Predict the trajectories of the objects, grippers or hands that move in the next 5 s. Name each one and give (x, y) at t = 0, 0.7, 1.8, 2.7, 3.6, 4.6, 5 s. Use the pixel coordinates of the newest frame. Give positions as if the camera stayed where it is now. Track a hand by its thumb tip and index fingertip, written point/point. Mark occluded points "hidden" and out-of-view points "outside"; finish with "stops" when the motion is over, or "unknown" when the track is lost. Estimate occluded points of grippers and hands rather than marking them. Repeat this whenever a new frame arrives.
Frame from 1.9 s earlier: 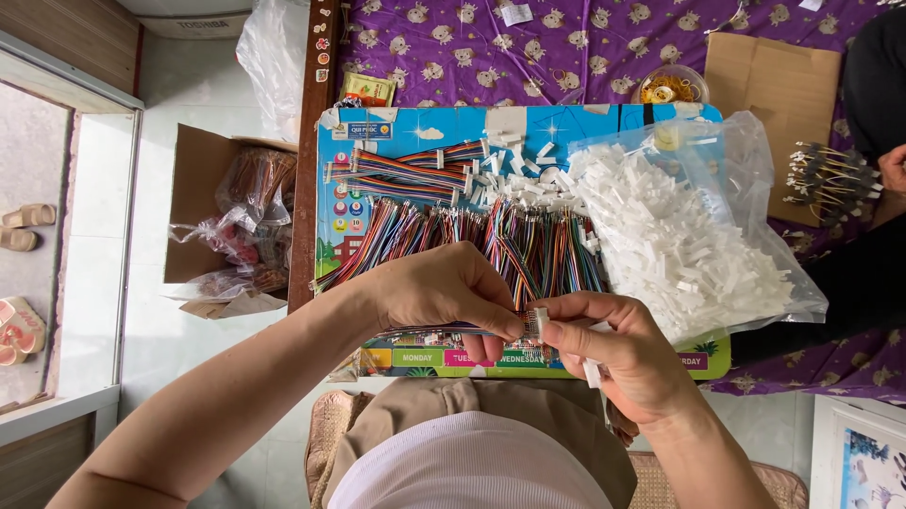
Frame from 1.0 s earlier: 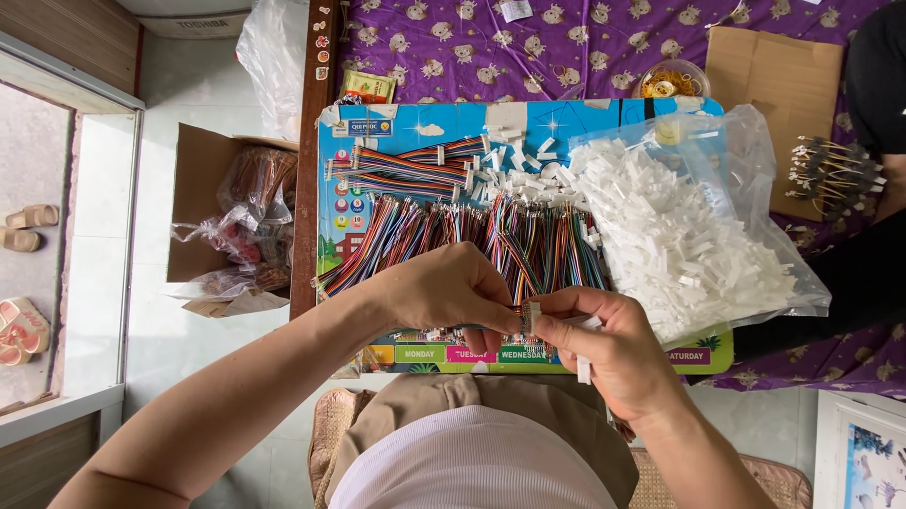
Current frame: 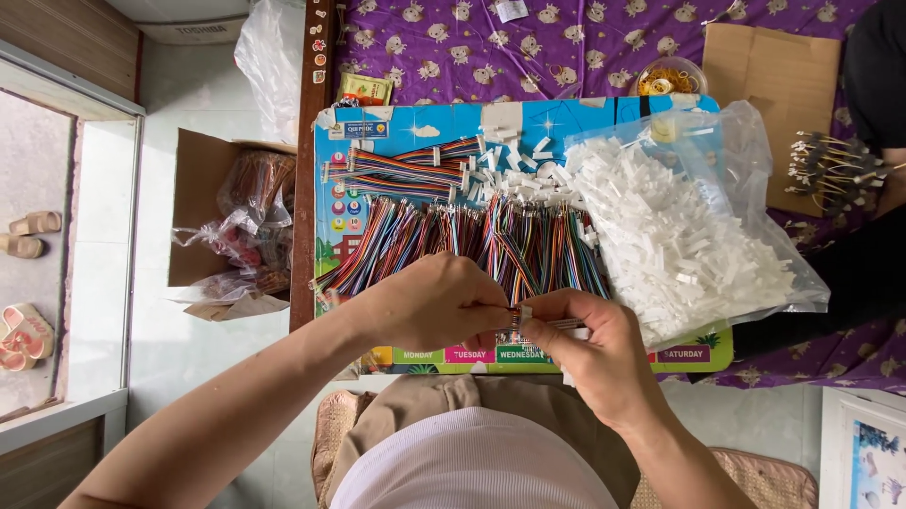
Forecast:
multicolored ribbon cable: (439, 314) (426, 308) (452, 310) (401, 165) (406, 156) stops
multicolored ribbon cable: hidden hidden hidden hidden (544, 261) (499, 293) (503, 324)
handful of white plastic connectors: (575, 348) (572, 353) (578, 352) (611, 344) (595, 401) (612, 388) (643, 341)
left hand: (508, 315)/(488, 345) (509, 308)/(481, 325) (506, 319)/(487, 337) (468, 184)/(459, 190) (554, 303)/(550, 299) (516, 235)/(533, 248) (562, 287)/(551, 317)
right hand: (521, 330)/(521, 314) (526, 328)/(527, 306) (531, 335)/(529, 318) (581, 285)/(581, 315) (549, 350)/(566, 377) (538, 364)/(519, 338) (594, 263)/(562, 242)

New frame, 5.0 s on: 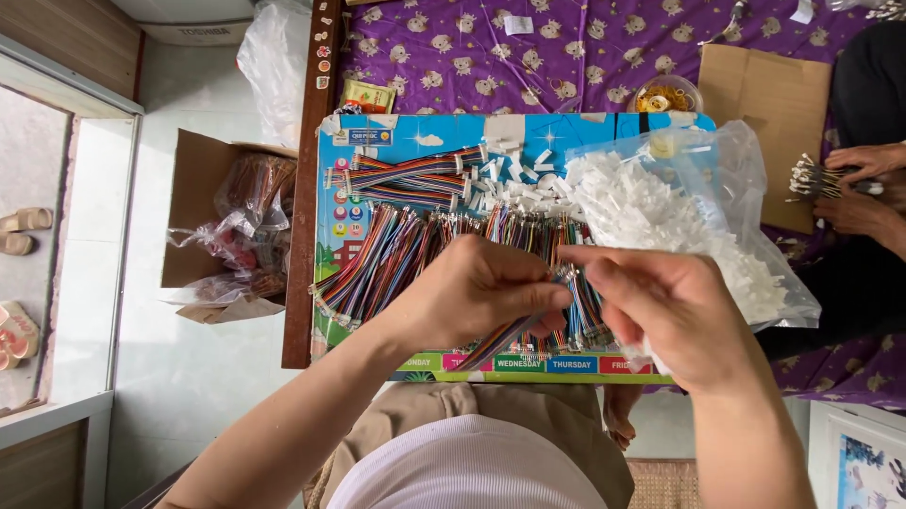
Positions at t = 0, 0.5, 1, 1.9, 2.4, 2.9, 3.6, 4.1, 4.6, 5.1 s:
multicolored ribbon cable: (510, 331) (509, 329) (510, 324) (491, 325) (479, 341) (462, 351) (456, 345) (450, 342) stops
handful of white plastic connectors: (646, 351) (602, 343) (585, 348) (581, 324) (577, 351) (600, 360) (603, 363) (596, 365) (598, 373) (591, 370)
left hand: (568, 296)/(556, 325) (565, 293)/(558, 323) (558, 294)/(556, 327) (531, 302)/(533, 321) (533, 329)/(529, 350) (524, 347)/(522, 361) (527, 344)/(518, 361) (524, 342)/(515, 358) (523, 347)/(514, 361) (520, 348)/(505, 363)
right hand: (598, 273)/(566, 252) (556, 274)/(550, 261) (560, 250)/(554, 269) (578, 285)/(550, 266) (550, 319)/(530, 294) (563, 330)/(551, 324) (555, 331)/(543, 322) (549, 334)/(542, 322) stops

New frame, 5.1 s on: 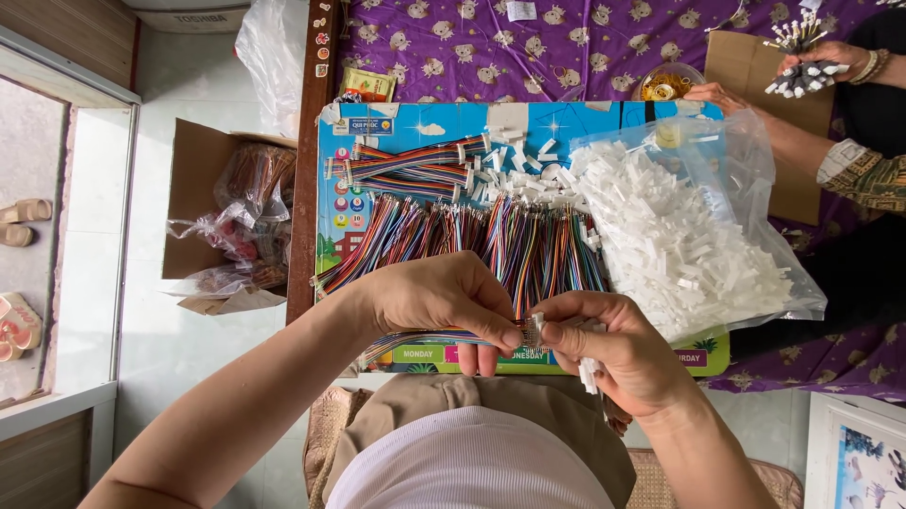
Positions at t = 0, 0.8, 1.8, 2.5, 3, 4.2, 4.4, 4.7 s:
multicolored ribbon cable: (446, 338) (446, 339) (448, 345) (440, 343) (440, 339) (436, 347) (455, 331) (465, 324)
handful of white plastic connectors: (590, 365) (591, 368) (587, 367) (588, 361) (578, 350) (583, 349) (585, 349) (591, 341)
left hand: (519, 344)/(504, 358) (518, 343)/(511, 356) (531, 348)/(505, 363) (524, 345)/(517, 355) (518, 340)/(512, 348) (520, 324)/(520, 341) (518, 313)/(502, 345) (531, 304)/(524, 323)
right hand: (547, 334)/(539, 318) (545, 332)/(538, 322) (542, 341)/(539, 332) (539, 328)/(527, 318) (526, 322)/(520, 314) (534, 319)/(529, 311) (536, 329)/(530, 316) (544, 316)/(539, 305)

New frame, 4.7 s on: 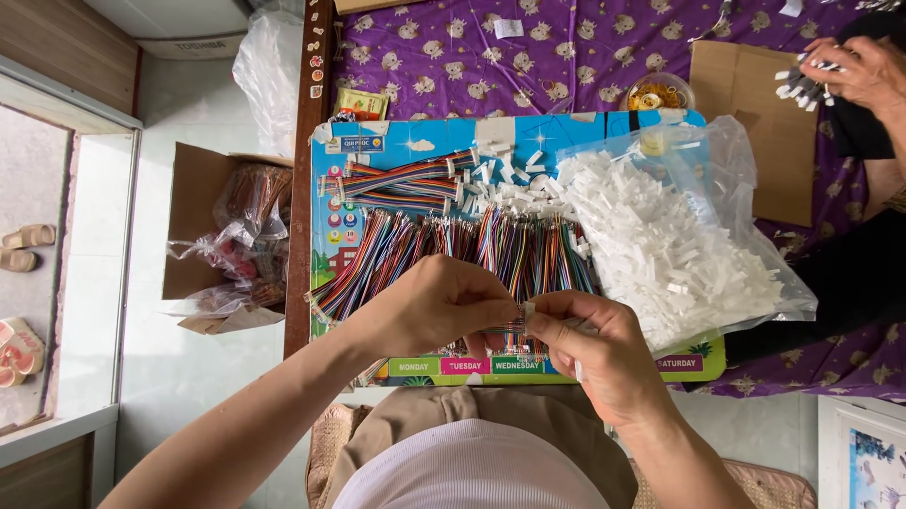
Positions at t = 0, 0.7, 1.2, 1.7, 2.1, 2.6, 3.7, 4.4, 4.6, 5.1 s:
handful of white plastic connectors: (579, 348) (581, 353) (580, 353) (580, 354) (575, 354) (570, 335) (569, 355) (564, 365) (565, 365) (559, 358)
left hand: (516, 312)/(511, 331) (505, 307)/(480, 333) (507, 307)/(488, 334) (504, 306)/(464, 329) (510, 307)/(463, 339) (509, 328)/(485, 357) (498, 310)/(490, 326) (498, 321)/(491, 330) (499, 325)/(490, 339) (498, 318)/(482, 338)
right hand: (532, 324)/(527, 314) (538, 325)/(531, 314) (533, 326)/(527, 315) (532, 332)/(525, 322) (528, 331)/(523, 323) (522, 335)/(521, 332) (522, 332)/(526, 327) (517, 337)/(521, 329) (525, 344)/(517, 324) (517, 327)/(518, 320)

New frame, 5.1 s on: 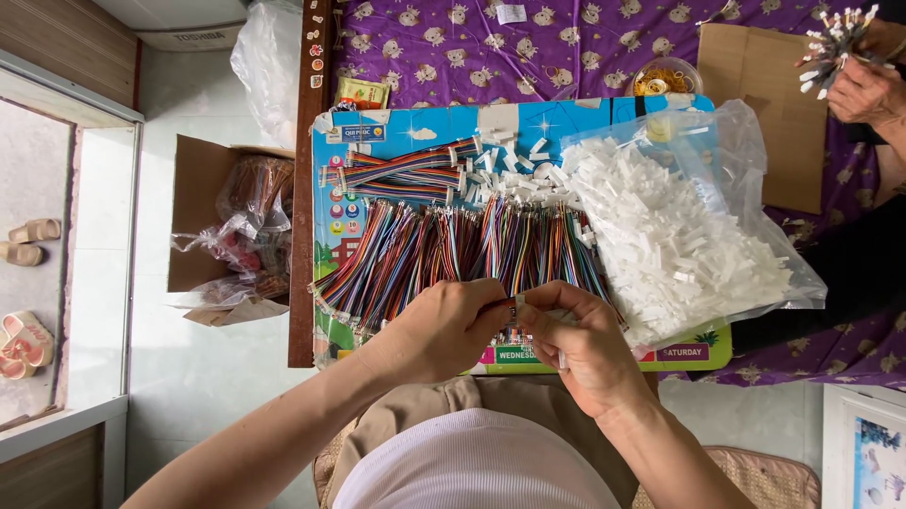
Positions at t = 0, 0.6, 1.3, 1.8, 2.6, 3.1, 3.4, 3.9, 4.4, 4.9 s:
multicolored ribbon cable: (453, 318) (456, 294) (459, 285) (463, 284) (394, 175) stops
multicolored ribbon cable: hidden hidden hidden hidden (530, 281) (532, 235) (513, 243) (504, 278) (505, 338) (487, 339)
handful of white plastic connectors: (563, 348) (575, 342) (570, 346) (574, 335) (592, 356) (577, 375) (573, 376) (586, 388) (602, 322) (577, 322)
left hand: (502, 308)/(486, 328) (508, 305)/(506, 290) (513, 296)/(502, 302) (500, 295)/(503, 289) (500, 299)/(500, 305) (535, 295)/(527, 296) (532, 270)/(532, 290) (500, 217)/(521, 220) (553, 316)/(553, 331) (549, 291)/(549, 306)
right hand: (521, 317)/(522, 309) (538, 301)/(529, 297) (535, 306)/(529, 291) (544, 287)/(531, 281) (552, 317)/(549, 329) (542, 323)/(545, 348) (525, 339)/(536, 365) (515, 371)/(554, 415) (575, 255)/(564, 321) (549, 255)/(540, 281)

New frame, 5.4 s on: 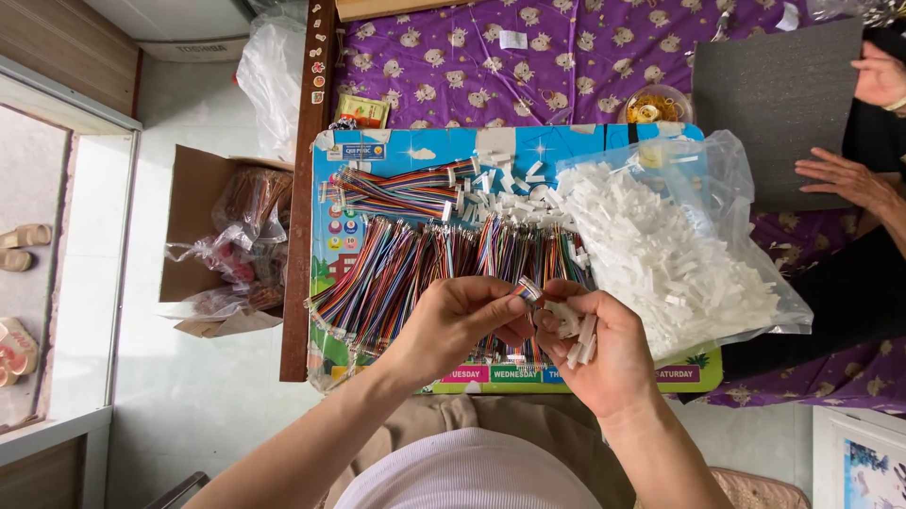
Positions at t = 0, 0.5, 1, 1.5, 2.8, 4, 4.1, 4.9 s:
multicolored ribbon cable: (478, 336) (473, 350) (458, 354) (443, 352) (449, 346) (442, 347) (451, 345) (456, 333)
handful of white plastic connectors: (575, 334) (571, 361) (574, 362) (583, 368) (587, 368) (575, 360) (576, 353) (581, 358)
left hand: (525, 303)/(535, 314) (526, 338)/(532, 355) (516, 348)/(522, 359) (512, 347)/(514, 360) (512, 349)/(498, 365) (516, 345)/(499, 365) (521, 340)/(506, 364) (508, 316)/(480, 344)
right hand: (572, 302)/(552, 287) (538, 343)/(535, 307) (546, 331)/(534, 322) (548, 337)/(536, 323) (539, 342)/(532, 330) (530, 348)/(528, 337) (531, 341)/(529, 331) (538, 340)/(537, 325)

